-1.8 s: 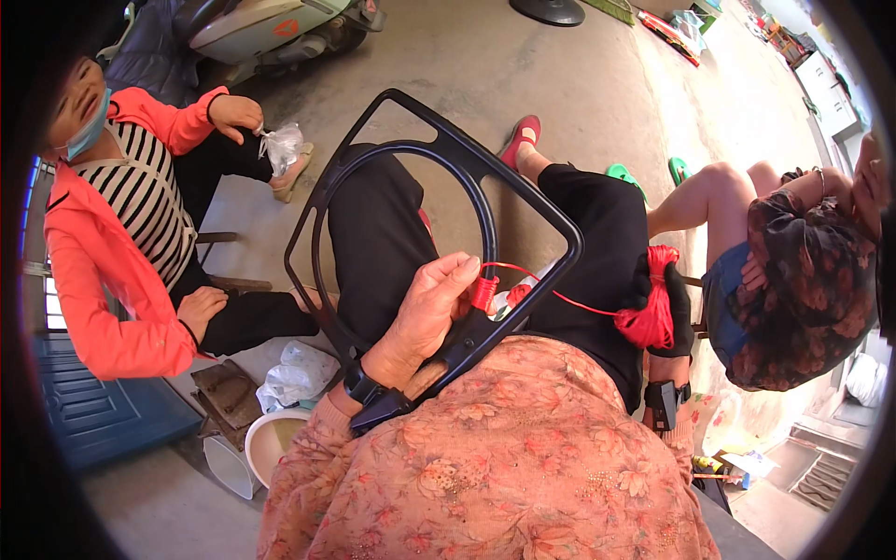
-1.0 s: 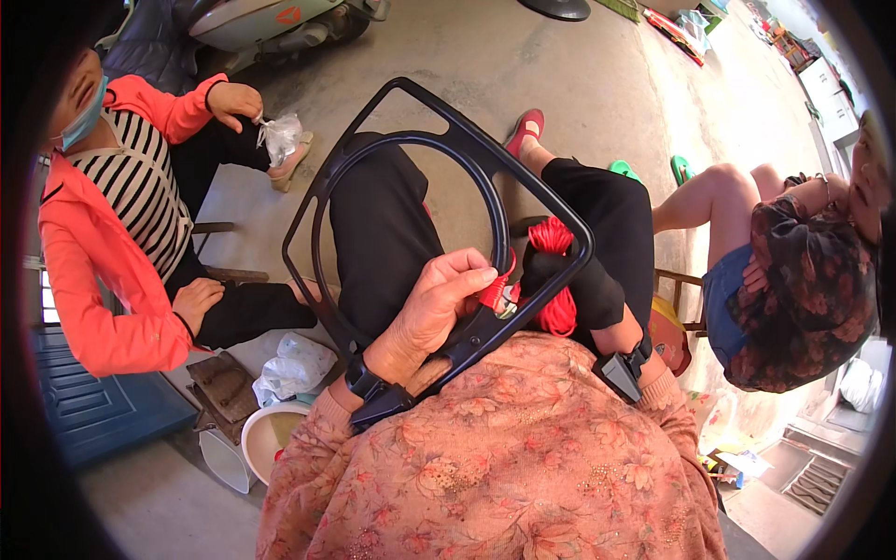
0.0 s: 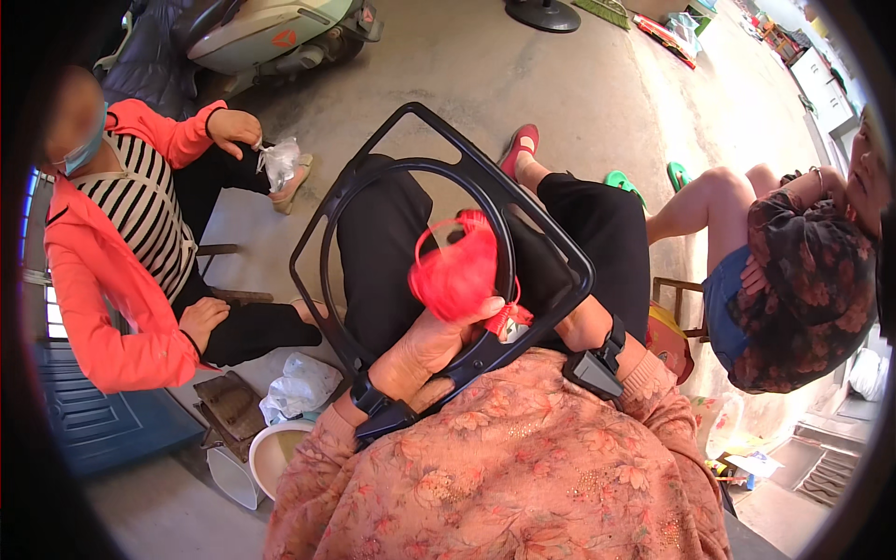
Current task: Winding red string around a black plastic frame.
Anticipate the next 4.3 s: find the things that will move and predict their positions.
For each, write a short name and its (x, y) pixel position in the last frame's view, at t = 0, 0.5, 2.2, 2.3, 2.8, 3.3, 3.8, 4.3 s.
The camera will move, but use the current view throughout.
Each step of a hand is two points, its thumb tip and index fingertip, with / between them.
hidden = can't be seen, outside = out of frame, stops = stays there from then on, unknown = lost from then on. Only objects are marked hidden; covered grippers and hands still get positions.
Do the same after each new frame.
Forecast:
black plastic frame with round opening: (424, 266) (415, 267) (427, 278) (423, 275) (420, 279) (421, 272) (416, 265) (401, 279)
bundle of red string: (458, 269) (535, 289) (604, 348) (569, 337) (547, 332) (652, 333) (637, 329) (674, 322)
left hand: (492, 298)/(504, 296) (488, 290)/(501, 296) (494, 295)/(501, 306) (499, 300)/(504, 312) (495, 303)/(496, 316) (487, 296)/(496, 312) (483, 287)/(492, 301) (464, 277)/(477, 289)
right hand: (514, 234)/(506, 214) (548, 239)/(519, 233) (575, 365)/(581, 318) (550, 358)/(552, 302) (528, 357)/(519, 313) (669, 295)/(651, 279) (666, 287)/(650, 284) (723, 299)/(709, 294)

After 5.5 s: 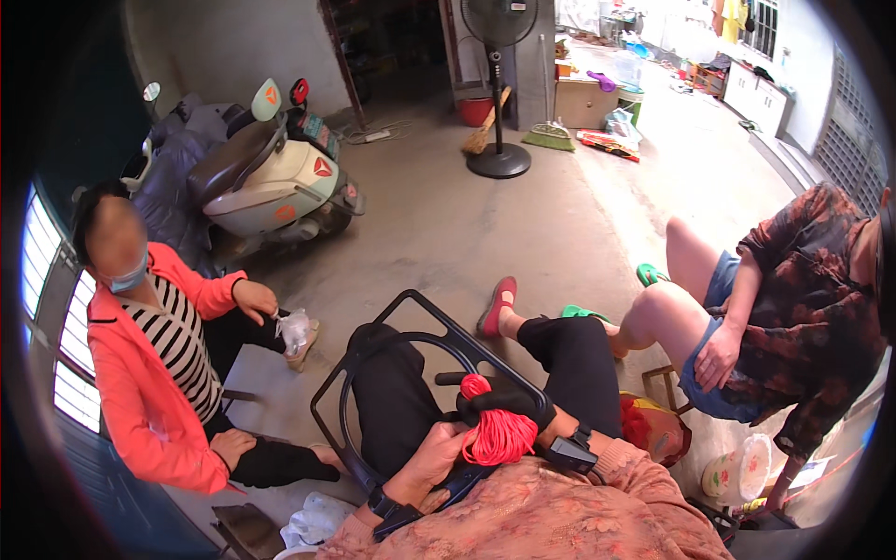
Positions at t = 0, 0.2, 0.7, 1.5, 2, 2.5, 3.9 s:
black plastic frame with round opening: (416, 405) (412, 406) (387, 414) (414, 403) (414, 404) (399, 413) (413, 408)
bundle of red string: (496, 426) (498, 419) (679, 400) (483, 360) (493, 415) (628, 389) (478, 414)
left hand: (477, 428)/(490, 426) (474, 426)/(490, 429) (435, 405)/(448, 411) (468, 416)/(472, 425) (472, 425)/(482, 425) (452, 414)/(465, 423) (466, 420)/(477, 400)
right hand: (476, 400)/(447, 382) (491, 405)/(476, 387) (653, 368)/(637, 358) (509, 347)/(505, 334) (475, 393)/(451, 384) (646, 354)/(621, 353) (472, 387)/(442, 371)

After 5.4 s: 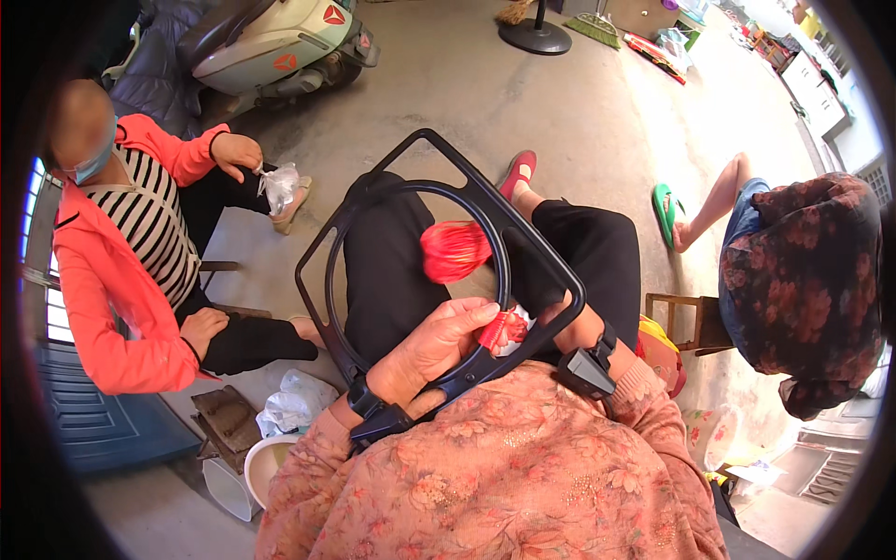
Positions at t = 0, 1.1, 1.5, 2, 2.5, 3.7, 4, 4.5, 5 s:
bundle of red string: (459, 249) (661, 314) (670, 329) (465, 261) (490, 306) (698, 321) (673, 352) (672, 348) (636, 300)
left hand: (492, 305)/(506, 317) (474, 294)/(488, 309) (473, 288)/(483, 298) (493, 307)/(502, 316) (485, 305)/(496, 292) (487, 307)/(497, 322) (494, 309)/(502, 318) (486, 296)/(492, 310) (477, 296)/(486, 309)
right hand: (516, 228)/(507, 219) (688, 298)/(669, 283) (693, 296)/(672, 285) (508, 234)/(511, 218) (506, 247)/(454, 232) (708, 284)/(698, 275) (694, 319)/(666, 308) (699, 323)/(678, 314) (652, 285)/(658, 266)

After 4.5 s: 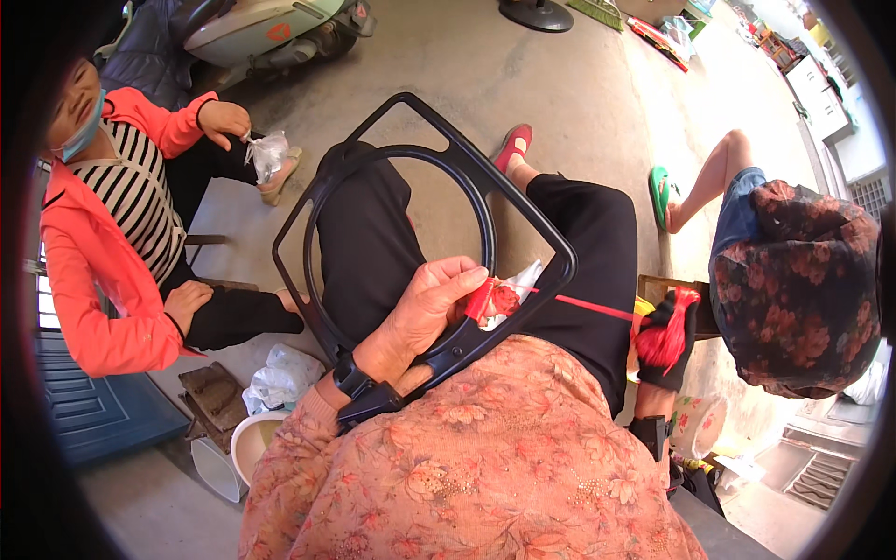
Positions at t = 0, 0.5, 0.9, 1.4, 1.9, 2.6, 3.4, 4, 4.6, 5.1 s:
black plastic frame with round opening: (405, 253) (399, 253) (407, 250) (405, 251) (383, 252) (389, 253) (409, 242) (397, 249) (394, 248) (409, 250)
bundle of red string: (666, 332) (632, 280) (447, 233) (515, 292) (631, 279) (695, 322) (474, 285) (547, 282) (698, 320) (458, 220)
left hand: (480, 267)/(486, 282) (470, 267)/(479, 281) (486, 289)/(492, 298) (482, 292)/(492, 292) (466, 272)/(477, 284) (460, 264)/(460, 276) (452, 282)/(464, 271) (459, 278)/(466, 287) (454, 264)/(460, 273) (474, 280)/(485, 289)
right hand: (694, 308)/(673, 298) (649, 266)/(657, 246) (489, 216)/(485, 200) (496, 250)/(456, 224) (670, 254)/(648, 237) (702, 293)/(690, 284) (490, 271)/(472, 243) (559, 259)/(549, 238) (722, 295)/(707, 291) (501, 209)/(504, 198)

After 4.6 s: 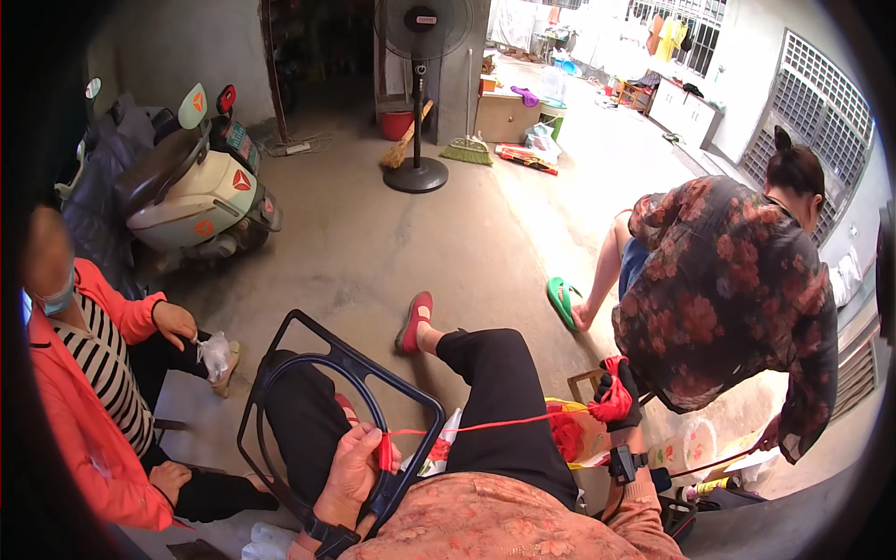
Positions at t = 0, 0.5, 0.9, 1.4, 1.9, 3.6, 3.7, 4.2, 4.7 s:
bundle of red string: (613, 393) (373, 397) (419, 435) (433, 430) (612, 400) (507, 401) (583, 397) (524, 396) (434, 424)
left hand: (375, 431)/(382, 436) (395, 439)/(406, 443) (408, 447)/(413, 445) (403, 432)/(415, 436) (385, 426)/(398, 435) (389, 429)/(401, 441) (382, 432)/(397, 442) (391, 433)/(396, 440) (404, 439)/(417, 439)
right hand: (626, 363)/(610, 368) (402, 380)/(404, 370) (400, 427)/(390, 415) (440, 422)/(428, 401) (621, 371)/(595, 366) (516, 383)/(509, 383) (584, 375)/(578, 384) (528, 376)/(529, 360) (425, 413)/(403, 412)

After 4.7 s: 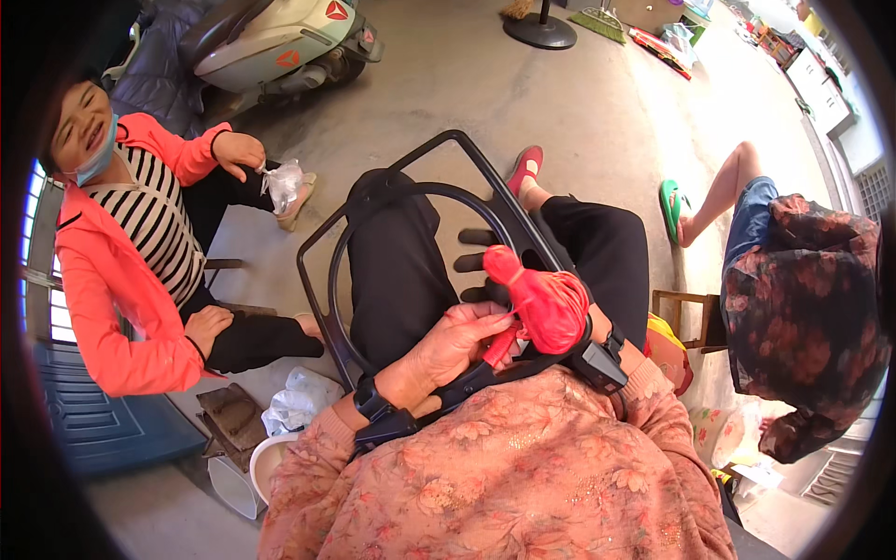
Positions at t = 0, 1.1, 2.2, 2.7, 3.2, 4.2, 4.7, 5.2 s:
bundle of red string: (540, 301) (563, 308) (461, 269) (536, 307) (536, 299) (660, 348) (656, 351) (670, 318)
left hand: (504, 312)/(517, 315) (493, 306)/(499, 320) (510, 316)/(519, 320) (495, 306)/(499, 313) (501, 307)/(510, 315) (507, 315)/(523, 329) (498, 303)/(518, 312) (503, 306)/(511, 321)
right hand: (536, 286)/(507, 278) (571, 263)/(554, 266) (529, 286)/(512, 265) (529, 292)/(519, 270) (533, 300)/(536, 276) (683, 316)/(655, 311) (673, 318)/(642, 313) (704, 289)/(683, 281)

